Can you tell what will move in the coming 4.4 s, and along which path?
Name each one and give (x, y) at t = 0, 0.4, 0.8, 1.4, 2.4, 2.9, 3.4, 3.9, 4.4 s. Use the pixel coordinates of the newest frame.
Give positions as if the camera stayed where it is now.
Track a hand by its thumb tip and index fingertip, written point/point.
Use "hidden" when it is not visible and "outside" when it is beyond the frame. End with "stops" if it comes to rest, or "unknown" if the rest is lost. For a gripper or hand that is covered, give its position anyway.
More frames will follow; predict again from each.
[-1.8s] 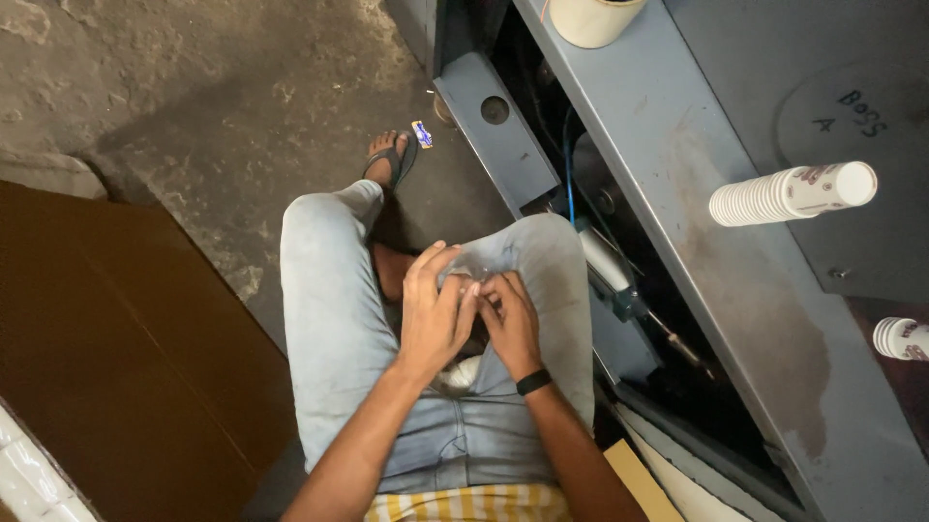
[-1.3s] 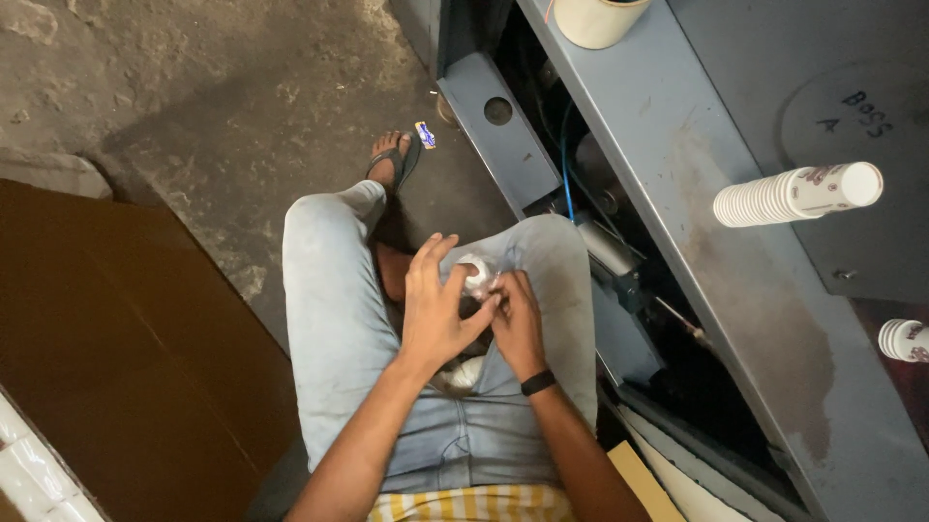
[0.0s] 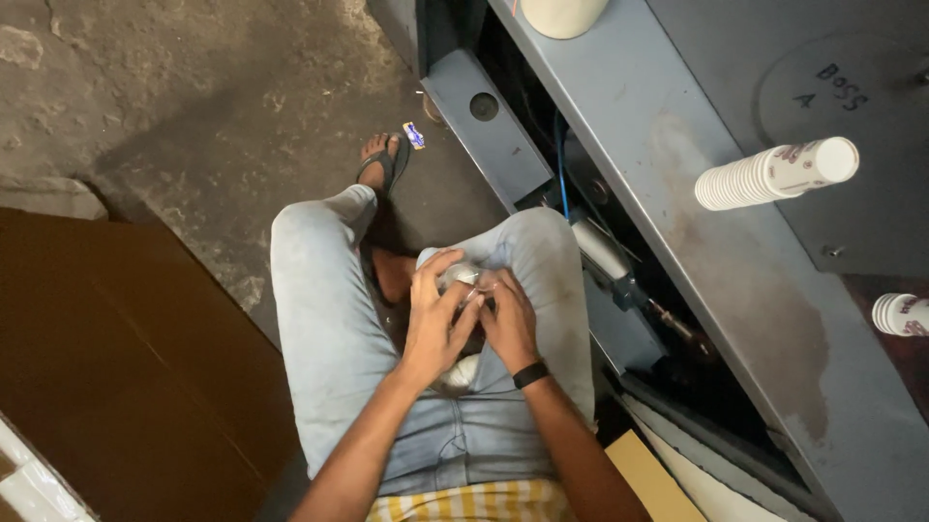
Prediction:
plastic-wrapped stack of paper cups: (462, 281) (461, 283) (459, 282) (461, 284) (454, 288) (457, 289) (461, 293) (451, 342) (459, 332)
left hand: (478, 301)/(473, 292) (484, 296)/(458, 270) (469, 290)/(462, 279) (463, 293)/(462, 278) (448, 282)/(450, 271) (460, 298)/(464, 274) (470, 297)/(468, 283) (493, 326)/(487, 307) (472, 285)/(478, 286)
right hand: (477, 297)/(484, 286) (475, 299)/(478, 292) (472, 298)/(479, 285) (476, 287)/(474, 266) (462, 292)/(468, 278) (471, 286)/(472, 280) (476, 286)/(477, 279) (529, 266)/(538, 256) (493, 277)/(493, 266)

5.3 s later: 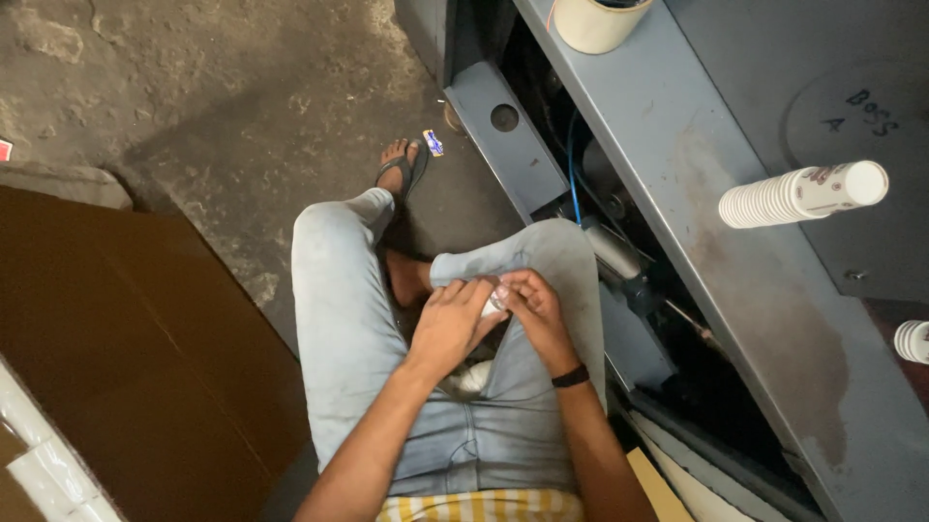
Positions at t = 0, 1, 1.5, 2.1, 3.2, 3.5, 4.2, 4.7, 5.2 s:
plastic-wrapped stack of paper cups: (489, 309) (466, 310) (476, 335) (599, 378) hidden hidden hidden hidden hidden
tall stack of white paper cups: hidden hidden hidden hidden hidden hidden (657, 304) (843, 305) (813, 248)
tall stack of white paper cups: hidden hidden hidden hidden hidden hidden (530, 302) (582, 331) (579, 324)
left hand: (505, 316)/(492, 287) (482, 290)/(466, 282) (489, 301)/(477, 290) (537, 311)/(553, 314) (543, 321)/(544, 315) (551, 328)/(550, 321) (522, 276)/(529, 266) (593, 334)/(584, 313) (590, 325)/(577, 306)
right hand: (503, 293)/(501, 279) (487, 296)/(488, 279) (485, 303)/(483, 300) (579, 395)/(589, 340) outside unknown

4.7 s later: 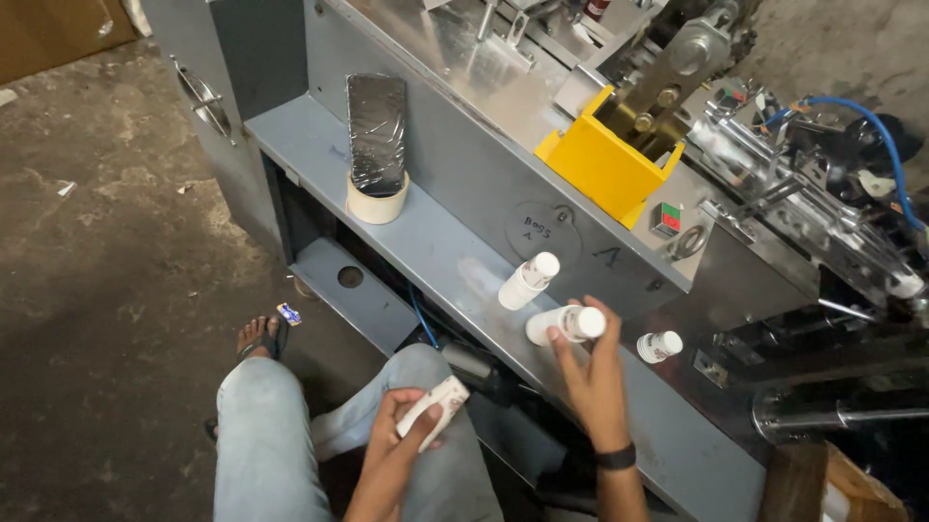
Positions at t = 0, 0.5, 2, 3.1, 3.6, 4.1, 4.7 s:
short stack of paper cups: (659, 347) (659, 347) (486, 397) hidden hidden hidden hidden
tall stack of white paper cups: (565, 325) (547, 301) stops
tall stack of white paper cups: (431, 412) (430, 408) (465, 421) (570, 326) stops
short stack of paper cups: hidden hidden hidden hidden outside outside (601, 313)
left hand: (436, 408)/(429, 397) (435, 404)/(425, 395) (434, 400)/(463, 399) (388, 424)/(394, 430) (393, 420)/(392, 426) (399, 431)/(404, 426) (423, 429)/(412, 428)
right hand: (547, 337)/(583, 302) (529, 334)/(570, 302) (484, 412)/(480, 376) (679, 361)/(727, 327) outside (925, 331)/outside (586, 325)/(626, 284)

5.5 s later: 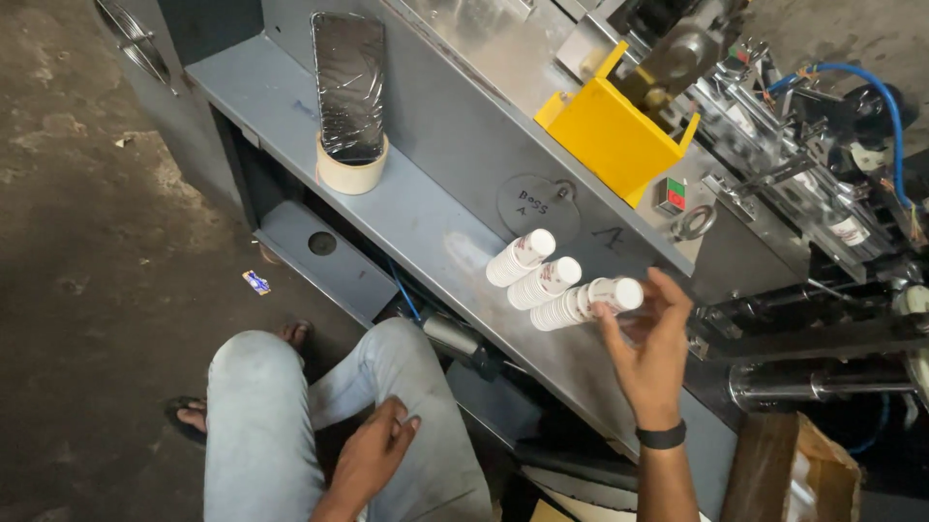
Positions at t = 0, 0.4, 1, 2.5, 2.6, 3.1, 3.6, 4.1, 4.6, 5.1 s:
short stack of paper cups: (613, 296) (651, 308) (670, 323) stops
clear plastic sleeve: hidden hidden hidden hidden hidden (448, 503) (454, 518) (461, 466) (424, 497) (444, 491)
left hand: (416, 423)/(401, 419) (415, 422)/(400, 420) (388, 410)/(373, 410) unknown
right hand: (594, 310)/(651, 274) (647, 309)/(697, 300) (799, 518)/(805, 503) (456, 496)/(455, 479) (437, 518)/(433, 500) (448, 490)/(448, 485) (451, 487)/(451, 489) (495, 427)/(497, 431) (432, 517)/(436, 500) (465, 501)/(458, 515)

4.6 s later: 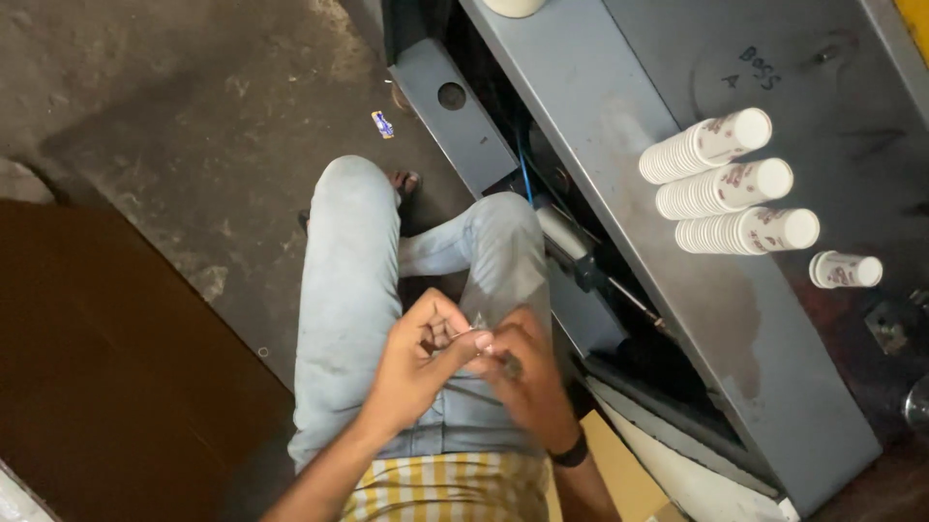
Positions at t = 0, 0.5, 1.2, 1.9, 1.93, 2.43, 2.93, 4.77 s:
tall stack of white paper cups: (746, 232) (746, 232) (746, 260) (620, 352) (635, 349) (547, 402) (542, 406) hidden
clear plastic sleeve: (482, 341) (502, 347) (750, 261) (639, 355) (648, 353) (574, 384) (561, 389) hidden
left hand: (482, 339)/(469, 336) (490, 355)/(490, 360) (704, 306)/(730, 286) (558, 348)/(577, 328) (557, 350)/(581, 328) (578, 414)/(594, 342) (557, 381)/(580, 343) (514, 366)/(517, 355)
right hand: (484, 360)/(492, 349) (519, 363)/(508, 373) (771, 283)/(793, 255) (517, 353)/(521, 346) (545, 349)/(551, 339) (642, 341)/(654, 331) (653, 343)/(661, 328) outside

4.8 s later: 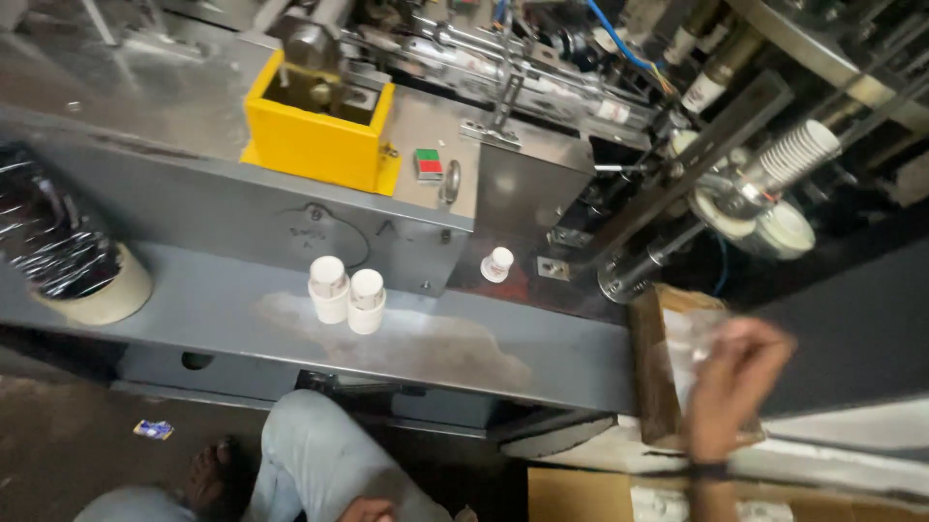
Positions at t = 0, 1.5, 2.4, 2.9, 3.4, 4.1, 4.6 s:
tall stack of white paper cups: (366, 300) (366, 300) (363, 307) (350, 439) (243, 461) (267, 491) outside
clear plastic sleeve: (692, 345) (303, 468) (370, 268) (357, 430) (245, 476) (310, 492) outside
left hand: (398, 512)/(399, 498) outside (359, 366)/(363, 338) (320, 493)/(303, 467) (232, 501)/(212, 515) outside/(246, 503) (320, 516)/(357, 514)
right hand: (733, 331)/(736, 327) outside (381, 313)/(379, 289) outside/(342, 515) outside (335, 495)/(334, 497) (315, 470)/(309, 471)

